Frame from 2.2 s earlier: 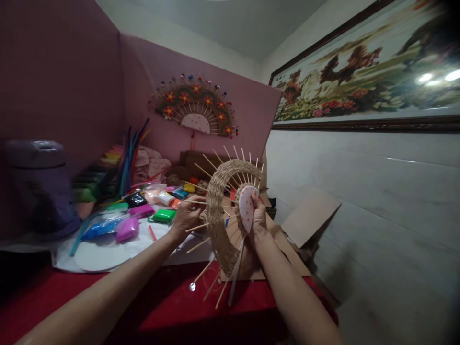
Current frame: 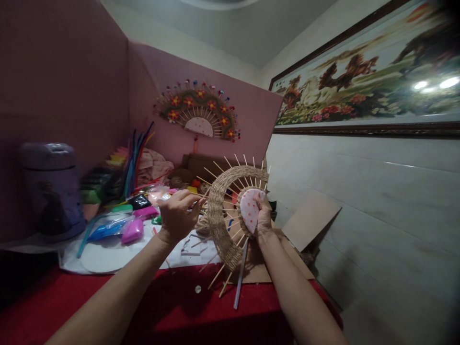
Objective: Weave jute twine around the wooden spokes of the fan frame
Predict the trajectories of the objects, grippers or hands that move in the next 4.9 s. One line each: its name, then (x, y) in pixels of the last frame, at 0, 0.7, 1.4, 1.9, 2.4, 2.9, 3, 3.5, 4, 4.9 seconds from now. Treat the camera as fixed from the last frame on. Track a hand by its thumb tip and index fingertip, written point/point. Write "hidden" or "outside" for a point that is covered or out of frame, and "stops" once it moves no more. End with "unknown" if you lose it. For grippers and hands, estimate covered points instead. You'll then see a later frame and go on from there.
woven fan frame with wooden spokes: (234, 206) (237, 204) (237, 203) (237, 201) (237, 200) (244, 198) stops
jute twine strand: (203, 198) (194, 197) (204, 195) (205, 202) (208, 202) (212, 200) (210, 199) (205, 202) (210, 203) (214, 210)
left hand: (204, 199)/(202, 202) (185, 184)/(199, 200) (201, 192)/(207, 203) (205, 202)/(206, 204) (206, 204)/(207, 205) (209, 202)/(209, 205) (208, 199)/(208, 208) (198, 189)/(213, 205) (207, 196)/(215, 209) (212, 211)/(215, 213)
right hand: (256, 195)/(251, 194) (260, 195)/(255, 193) (260, 195)/(255, 193) (262, 194)/(255, 194) (263, 194)/(256, 193) (270, 195)/(260, 194) (270, 195)/(262, 194) (270, 196)/(262, 194) (273, 197)/(263, 195) (274, 198)/(263, 195)

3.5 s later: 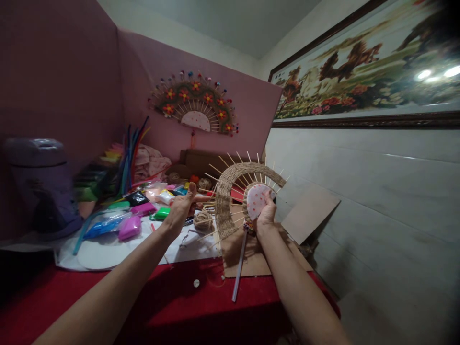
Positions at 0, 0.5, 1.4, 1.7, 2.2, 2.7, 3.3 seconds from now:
jute twine strand: (201, 197) (207, 198) (211, 205) (213, 208) stops
left hand: (194, 184)/(210, 201) (203, 191)/(212, 204) (209, 207)/(213, 209) stops
right hand: (268, 191)/(260, 188) (271, 191)/(261, 189) (272, 192)/(261, 189) (272, 193)/(262, 191) (275, 194)/(265, 192) stops

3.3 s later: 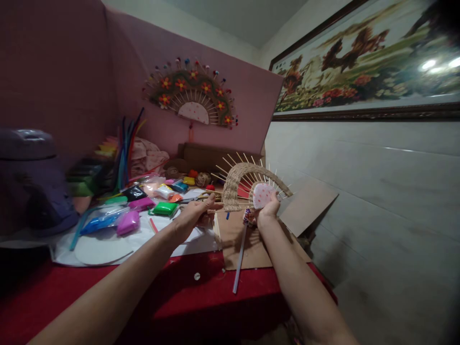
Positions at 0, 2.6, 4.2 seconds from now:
left hand: (214, 195)/(222, 210) (218, 211)/(216, 207) (212, 205)/(211, 208)

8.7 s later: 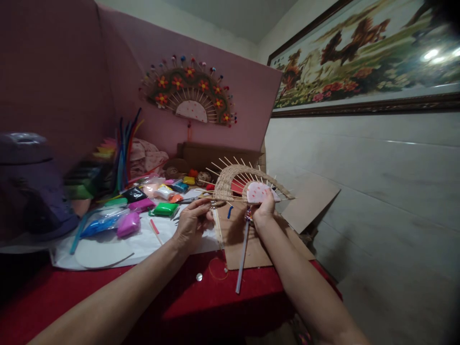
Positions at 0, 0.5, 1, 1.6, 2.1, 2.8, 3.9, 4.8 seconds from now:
woven fan frame with wooden spokes: (247, 181) (246, 182) (242, 182) (246, 180) (245, 177) (244, 177) (235, 185) (232, 190)
jute twine strand: (211, 201) (211, 202) (208, 203) (213, 204) (208, 199) (207, 199) (194, 188) (190, 187)
left hand: (212, 205)/(212, 198) (214, 201)/(212, 199) (214, 201)/(208, 204) (216, 203)/(215, 202) (212, 198)/(209, 201) (210, 197)/(209, 198) (191, 187)/(191, 190) (187, 188)/(188, 187)
right hand: (268, 188)/(263, 185) (267, 188)/(262, 184) (264, 186)/(258, 183) (267, 187)/(262, 184) (266, 182)/(258, 183) (262, 183)/(258, 181) (252, 185)/(250, 183) (248, 186)/(249, 184)

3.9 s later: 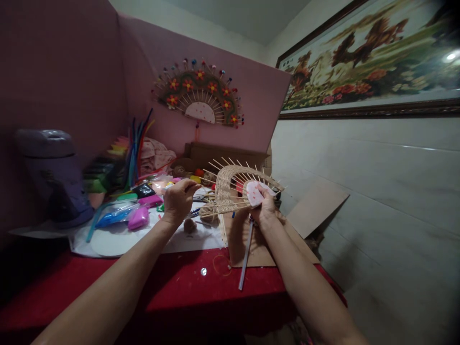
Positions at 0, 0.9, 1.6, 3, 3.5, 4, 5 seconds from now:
woven fan frame with wooden spokes: (241, 185) (237, 190) (239, 190) (237, 191) (232, 195) stops
jute twine strand: (201, 186) (197, 185) (193, 184) (205, 195) (200, 190) stops
left hand: (198, 185)/(198, 187) (194, 186)/(195, 185) (190, 183)/(188, 184) (210, 195)/(207, 198) (202, 189)/(199, 193) (197, 185)/(192, 190) (199, 189)/(198, 190)
right hand: (258, 185)/(255, 184) (253, 186)/(254, 185) (255, 186)/(256, 185) (252, 185)/(250, 183) (248, 188)/(247, 185) stops

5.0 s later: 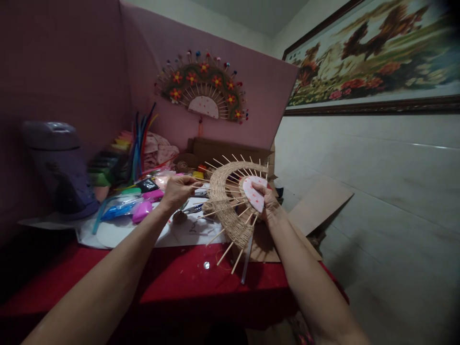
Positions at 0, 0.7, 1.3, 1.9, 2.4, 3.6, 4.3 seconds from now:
woven fan frame with wooden spokes: (236, 194) (235, 196) (233, 198) (235, 198) (233, 201) (234, 206) (233, 212)
jute twine strand: (201, 183) (198, 183) (193, 177) (197, 182) (198, 188) (193, 178) (194, 184)
left hand: (202, 185)/(201, 186) (199, 183)/(196, 186) (192, 178)/(188, 180) (197, 180)/(193, 183) (204, 187)/(200, 188) (189, 177)/(190, 177) (199, 186)/(197, 185)
right hand: (251, 185)/(249, 183) (249, 187)/(246, 184) (248, 189)/(245, 185) (248, 190)/(245, 188) (247, 190)/(243, 189) (246, 195)/(241, 193) (245, 200)/(238, 201)

